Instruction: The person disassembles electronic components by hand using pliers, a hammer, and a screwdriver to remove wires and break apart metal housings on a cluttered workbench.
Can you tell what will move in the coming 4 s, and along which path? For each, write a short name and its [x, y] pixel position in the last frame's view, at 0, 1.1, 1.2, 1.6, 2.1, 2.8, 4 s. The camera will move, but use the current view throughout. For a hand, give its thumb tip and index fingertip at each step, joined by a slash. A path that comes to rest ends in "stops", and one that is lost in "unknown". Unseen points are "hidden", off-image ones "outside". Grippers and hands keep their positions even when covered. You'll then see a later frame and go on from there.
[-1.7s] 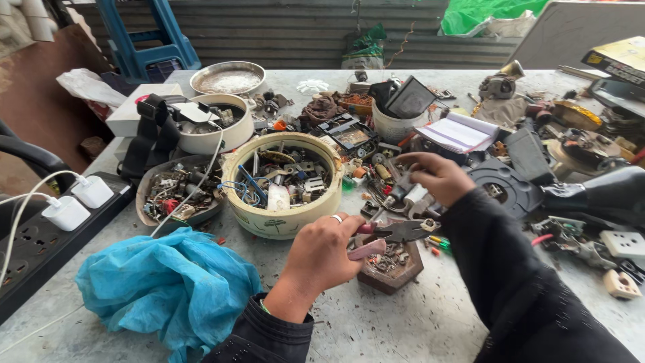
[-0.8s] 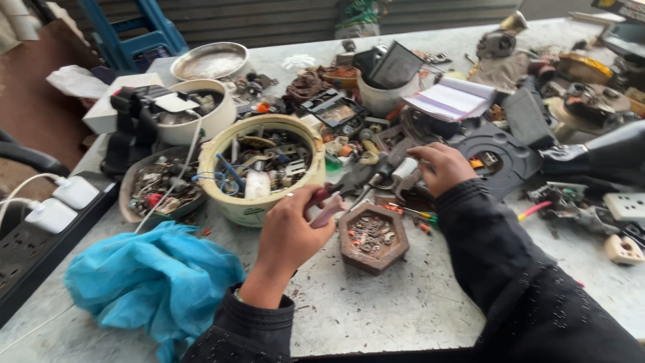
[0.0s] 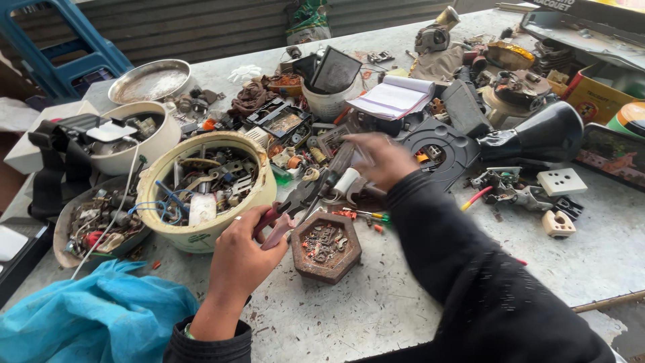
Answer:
gray plastic disc tray: [437, 154] [437, 154] [437, 154] [437, 154] [437, 154] [437, 154] [441, 112]
rectangular pale plastic frame: [345, 161] [345, 161] [345, 161] [345, 161] [296, 175] [285, 195] [285, 195]
right hand: [366, 169]/[351, 143] [394, 175]/[385, 158] [388, 182]/[375, 159] [385, 183]/[374, 160] [374, 169]/[351, 143] [378, 178]/[372, 157] [420, 131]/[426, 117]

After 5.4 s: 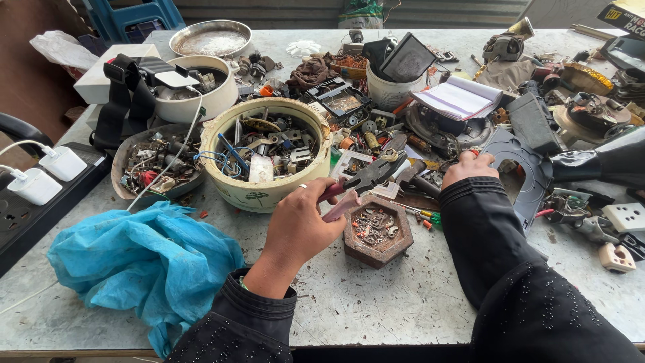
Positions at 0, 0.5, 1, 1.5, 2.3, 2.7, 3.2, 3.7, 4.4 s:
red and pink handled pliers: [358, 186] [358, 186] [360, 188] [359, 211] [359, 213] [359, 213] [359, 210] stops
gray plastic disc tray: [514, 176] [514, 176] [514, 176] [514, 176] [514, 176] [484, 176] [488, 176] [480, 172] [494, 175]
left hand: [345, 213]/[337, 187] [346, 212]/[338, 185] [348, 213]/[339, 191] [357, 221]/[338, 208] [358, 225]/[338, 211] [357, 224]/[339, 209] [350, 222]/[334, 208] [335, 230]/[332, 208] [351, 221]/[333, 207]
right hand: [452, 179]/[458, 170] [450, 178]/[457, 167] [454, 176]/[459, 169] [407, 180]/[406, 172] [411, 190]/[407, 180] [497, 140]/[492, 132] [522, 143]/[523, 138] [505, 153]/[502, 145] [417, 171]/[418, 157]

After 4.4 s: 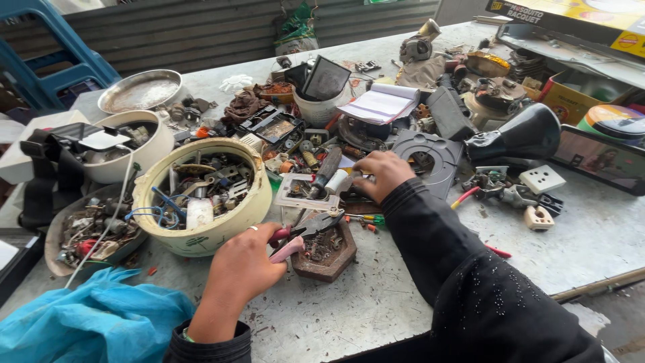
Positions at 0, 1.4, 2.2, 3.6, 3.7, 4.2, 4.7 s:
red and pink handled pliers: [302, 232] [266, 259] [283, 252] [289, 250] [287, 250] [281, 250] [280, 255]
small round white component: hidden hidden hidden hidden hidden [168, 188] [191, 182]
blue pen-like rod: [169, 203] [169, 203] hidden [207, 189] [206, 189] [224, 188] [224, 188]
left hand: [298, 246]/[281, 235] [293, 259]/[286, 214] [168, 204]/[166, 204] [206, 194]/[200, 178] [205, 197]/[201, 187] [149, 172]/[156, 180] [181, 188]/[179, 174]
right hand: [359, 181]/[358, 168] [310, 256]/[292, 224] [307, 259]/[290, 228] [308, 262]/[288, 230] stops

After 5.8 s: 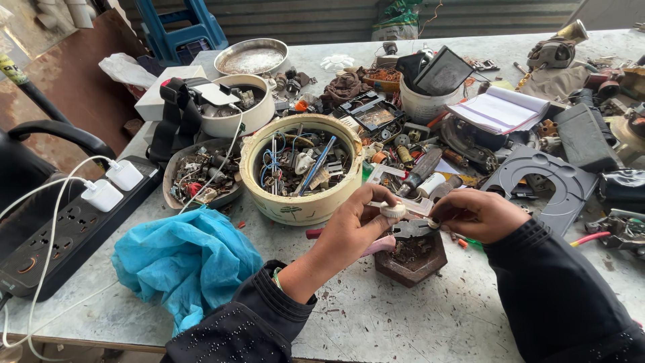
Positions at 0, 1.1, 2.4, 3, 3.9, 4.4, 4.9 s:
claw hammer: [448, 188] hidden [464, 206] [530, 199] [582, 184] outside [482, 238]
small round white component: [393, 211] [433, 201] [435, 203] [436, 202] [440, 208] [437, 206] [431, 202]
left hand: [394, 222]/[396, 205] [436, 212]/[436, 186] [441, 219]/[439, 193] [444, 219]/[439, 193] [448, 224]/[443, 197] [446, 223]/[438, 193] [438, 216]/[433, 194]
right hand: [447, 227]/[435, 214] [436, 212]/[439, 192] [472, 226]/[479, 206] [518, 223]/[525, 193] [555, 220]/[558, 187] [608, 247]/[637, 189] [489, 268]/[494, 226]

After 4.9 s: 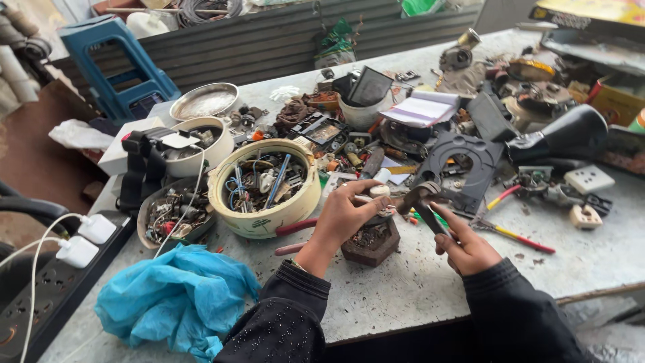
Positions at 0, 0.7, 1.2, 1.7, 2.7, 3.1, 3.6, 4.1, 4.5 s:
claw hammer: [429, 216] [473, 219] [490, 216] [487, 217] [476, 215] stops

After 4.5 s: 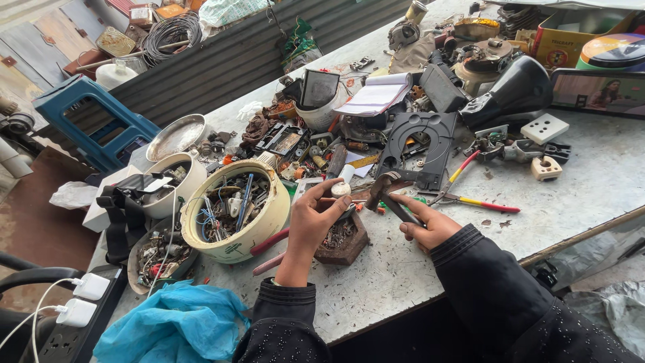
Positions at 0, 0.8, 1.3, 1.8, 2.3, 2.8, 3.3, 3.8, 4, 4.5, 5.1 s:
claw hammer: [396, 208] [394, 196] [386, 183] [371, 208] [427, 220] stops
small round white component: [341, 190] [341, 191] [335, 190] [316, 182] [286, 200] [305, 210] [304, 210] [336, 196] [339, 195] [336, 198] [331, 201]
left hand: [348, 200]/[341, 180] [351, 201]/[342, 182] [342, 200]/[334, 182] [321, 188]/[318, 172] [299, 192]/[298, 193] [318, 199]/[320, 198] [316, 206]/[316, 198] [332, 209]/[327, 201] [326, 203]/[327, 201] [323, 199]/[326, 202] [321, 196]/[326, 203]
right hand: [402, 229]/[394, 195] [410, 214]/[402, 172] [413, 205]/[397, 168] [406, 213]/[384, 191] [354, 240]/[342, 228] [348, 210]/[337, 197] [340, 220]/[328, 195] [352, 193]/[348, 187] [352, 190]/[349, 187] [350, 192]/[344, 183] [341, 204]/[336, 192]

